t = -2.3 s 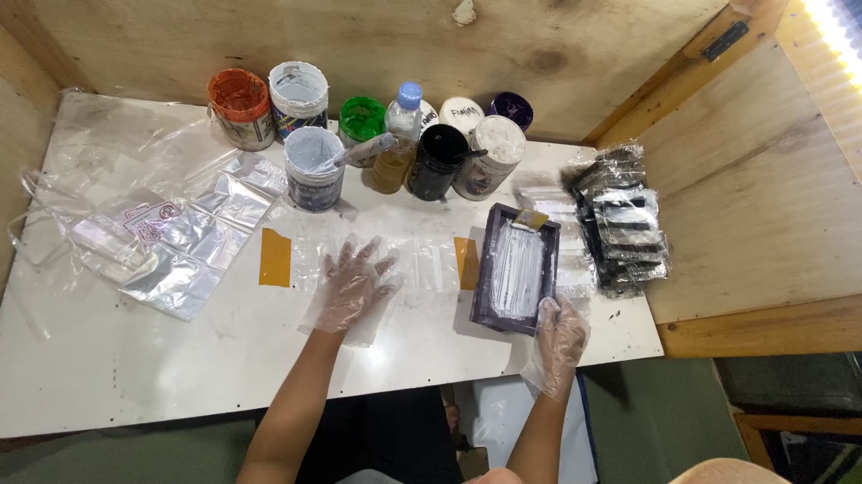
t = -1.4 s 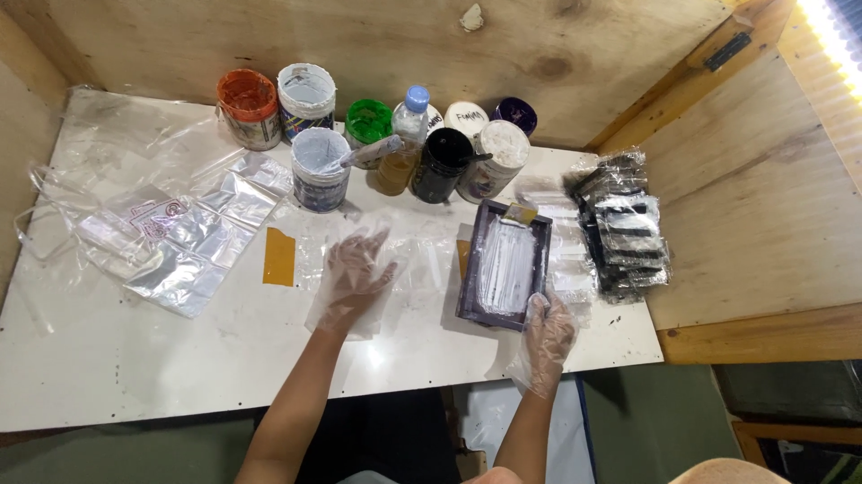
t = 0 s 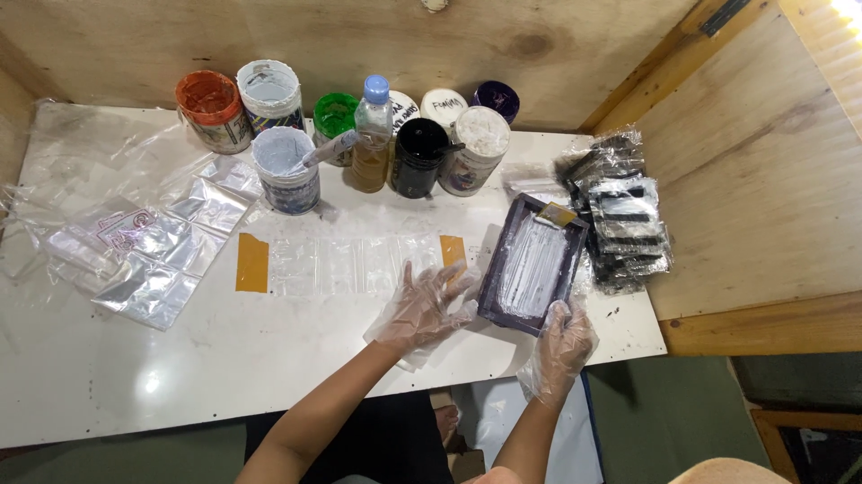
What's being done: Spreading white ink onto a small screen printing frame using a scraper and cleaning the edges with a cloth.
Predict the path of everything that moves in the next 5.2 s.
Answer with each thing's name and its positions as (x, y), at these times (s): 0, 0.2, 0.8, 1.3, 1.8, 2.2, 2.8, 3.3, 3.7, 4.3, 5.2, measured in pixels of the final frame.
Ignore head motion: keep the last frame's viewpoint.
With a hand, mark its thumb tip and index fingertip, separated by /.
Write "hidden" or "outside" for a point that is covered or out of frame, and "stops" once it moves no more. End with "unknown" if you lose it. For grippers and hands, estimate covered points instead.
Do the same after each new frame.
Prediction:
small dark screen printing frame: (533, 265) (533, 265) (531, 265) (481, 256) (430, 258) (390, 264) (384, 269) (384, 269) (374, 270) (383, 271) (386, 272)
small yellow scraper: (556, 216) (556, 216) (556, 216) (556, 216) (556, 216) (556, 216) (556, 216) (556, 216) (556, 216) (386, 229) (396, 297)
left hand: (470, 324)/(473, 286) (469, 327)/(473, 288) (477, 331)/(477, 282) (363, 292)/(337, 236) (332, 297)/(305, 250) (327, 301)/(322, 272) (321, 289)/(318, 263) (338, 291)/(311, 249) (352, 279)/(314, 237) (360, 278)/(333, 246) (272, 257)/(307, 246)
right hand: (558, 303)/(563, 299) (558, 304)/(564, 300) (553, 308)/(561, 302) (510, 289)/(516, 281) (465, 284)/(471, 273) (425, 285)/(429, 274) (418, 284)/(426, 276) (419, 284)/(426, 276) (418, 238)/(421, 223) (389, 227)/(400, 225) (426, 295)/(418, 277)

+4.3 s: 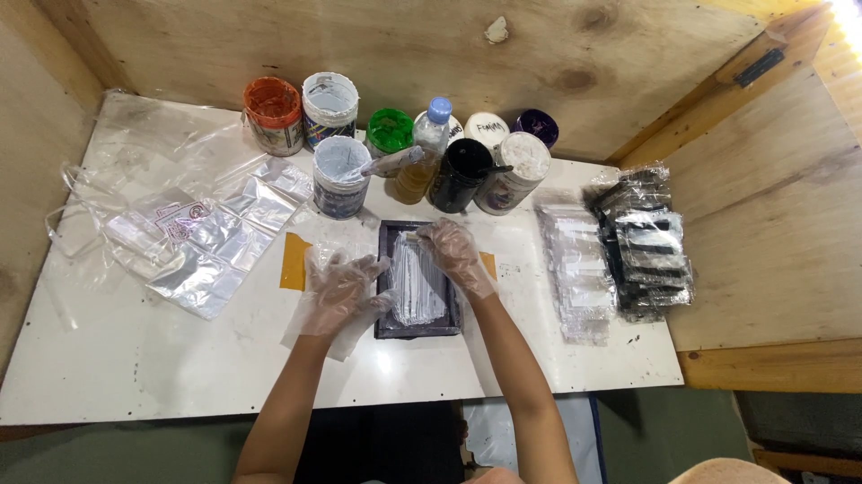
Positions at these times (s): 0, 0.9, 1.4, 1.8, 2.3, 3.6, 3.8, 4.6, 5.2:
small yellow scraper: (415, 238) (420, 306) (422, 259) (414, 256) (417, 289) (415, 271) (414, 281) (412, 293) (420, 232)
left hand: (396, 283)/(373, 250) (308, 256)/(345, 248) (303, 253)/(339, 246) (301, 250)/(334, 248) (319, 274)/(353, 254) (371, 274)/(408, 277) (354, 267)/(400, 275) (314, 260)/(347, 262) (384, 300)/(376, 265)
right hand: (419, 237)/(429, 235) (452, 306)/(446, 287) (427, 268)/(427, 265) (429, 263)/(425, 258) (429, 294)/(431, 282) (424, 275)/(434, 274) (421, 287)/(432, 287) (423, 287)/(418, 290) (423, 227)/(420, 220)

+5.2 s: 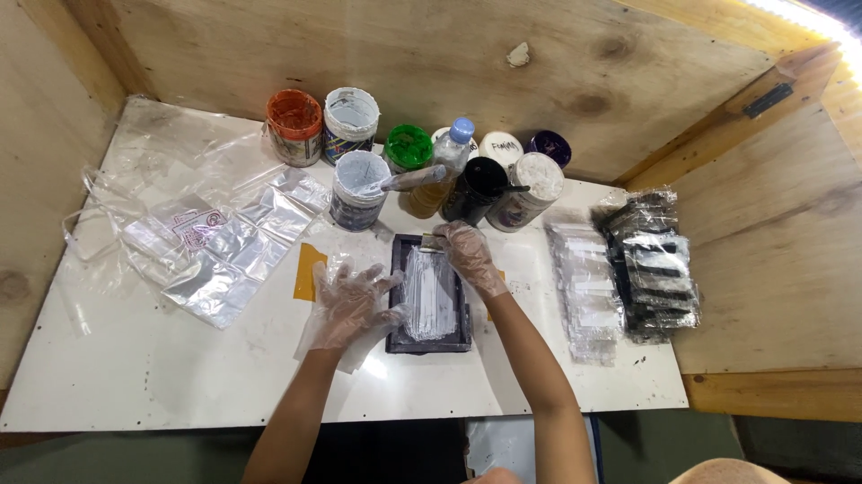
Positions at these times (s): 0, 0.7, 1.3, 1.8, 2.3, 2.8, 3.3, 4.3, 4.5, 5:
small dark screen printing frame: (428, 293) (430, 295) (431, 291) (427, 290) (431, 293) (439, 291) (364, 282) (396, 284) stops
left hand: (399, 309)/(392, 273) (396, 304)/(387, 283) (401, 296)/(387, 289) (400, 292)/(386, 291) (405, 293)/(392, 294) (429, 293)/(411, 295) (336, 280)/(326, 286) (369, 285)/(356, 281) stops
right hand: (436, 238)/(433, 230) (521, 263)/(507, 255) (488, 290)/(481, 292) (485, 291)/(486, 302) (479, 296)/(488, 297) (474, 297)/(482, 300) (475, 294)/(485, 304) (507, 288)/(500, 291) stops

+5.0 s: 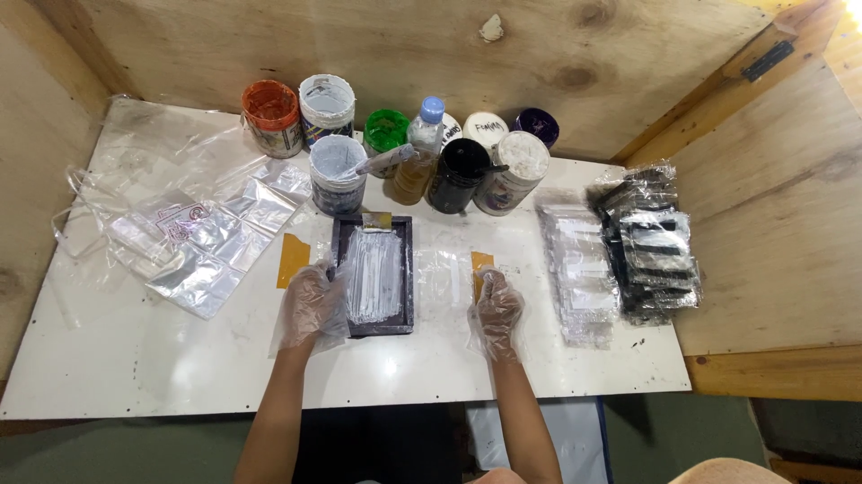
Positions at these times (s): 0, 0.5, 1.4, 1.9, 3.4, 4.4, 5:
small yellow scraper: (377, 222) (377, 222) (377, 222) (381, 232) (368, 247) (371, 307) (379, 246)
right hand: (491, 276)/(483, 276) (491, 277)/(484, 278) (422, 233)/(409, 228) (384, 239)/(378, 229) (380, 262)/(372, 256) (388, 291)/(389, 291) (390, 245)/(385, 235)

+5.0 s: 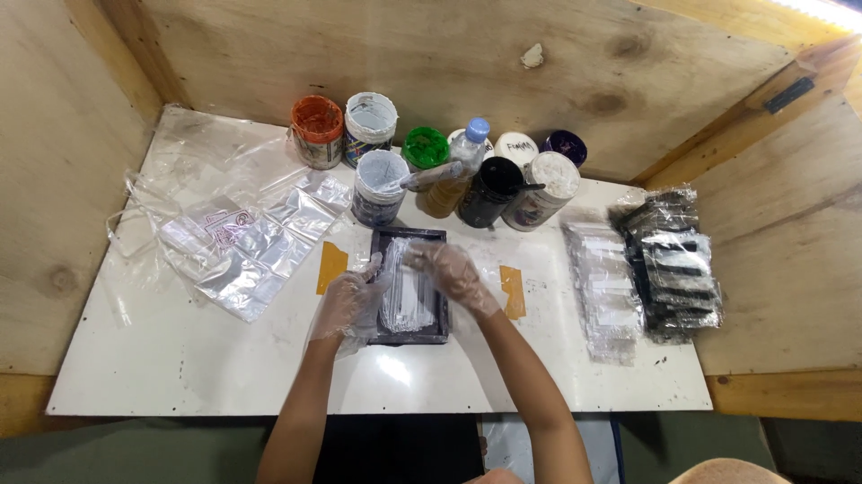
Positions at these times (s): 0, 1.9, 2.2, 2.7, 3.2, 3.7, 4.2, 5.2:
small dark screen printing frame: (407, 285) (402, 283) (408, 281) (409, 282) (403, 281) (401, 282) (407, 277) (366, 279)
small yellow scraper: (414, 257) (484, 243) stops
left hand: (389, 288)/(382, 272) (351, 289)/(379, 267) (381, 279)/(374, 256) (382, 278)/(374, 252) (372, 270)/(364, 271) (375, 271)/(364, 269) (389, 282)/(374, 285) (331, 270)/(330, 278)
right hand: (423, 255)/(418, 246) (525, 292)/(491, 277) (514, 284)/(492, 272) (499, 284)/(505, 273) (484, 288)/(493, 281) (490, 280)/(503, 277) (514, 276)/(516, 283) (490, 282)/(499, 287)

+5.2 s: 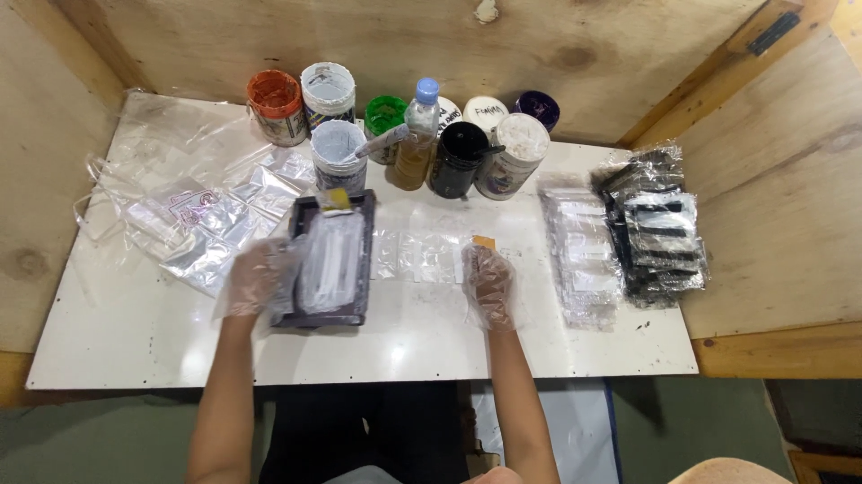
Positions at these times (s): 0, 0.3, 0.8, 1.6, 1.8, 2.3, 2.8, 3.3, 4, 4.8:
small dark screen printing frame: (327, 259) (281, 257) (302, 260) (317, 236) (327, 250) (331, 253) (342, 256) (341, 254) (358, 253) (368, 259)
small yellow scraper: (334, 202) (334, 202) (334, 202) (334, 202) (334, 202) (334, 202) (334, 202) (334, 202) (344, 199) (352, 240)
left hand: (290, 253)/(291, 261) (235, 267)/(233, 270) (255, 265)/(244, 258) (266, 243)/(262, 235) (304, 244)/(294, 249) (311, 251)/(301, 253) (309, 245)/(301, 249) (328, 241)/(315, 233) (337, 249)/(335, 235) (319, 255)/(327, 249)
right hand: (464, 259)/(474, 263) (466, 254)/(473, 265) (466, 250)/(471, 260) (489, 255)/(485, 245) (489, 250)/(485, 243) (485, 249)/(486, 249) (465, 249)/(468, 258) (476, 236)/(468, 228) (364, 197)/(364, 179) (377, 249)/(395, 223)

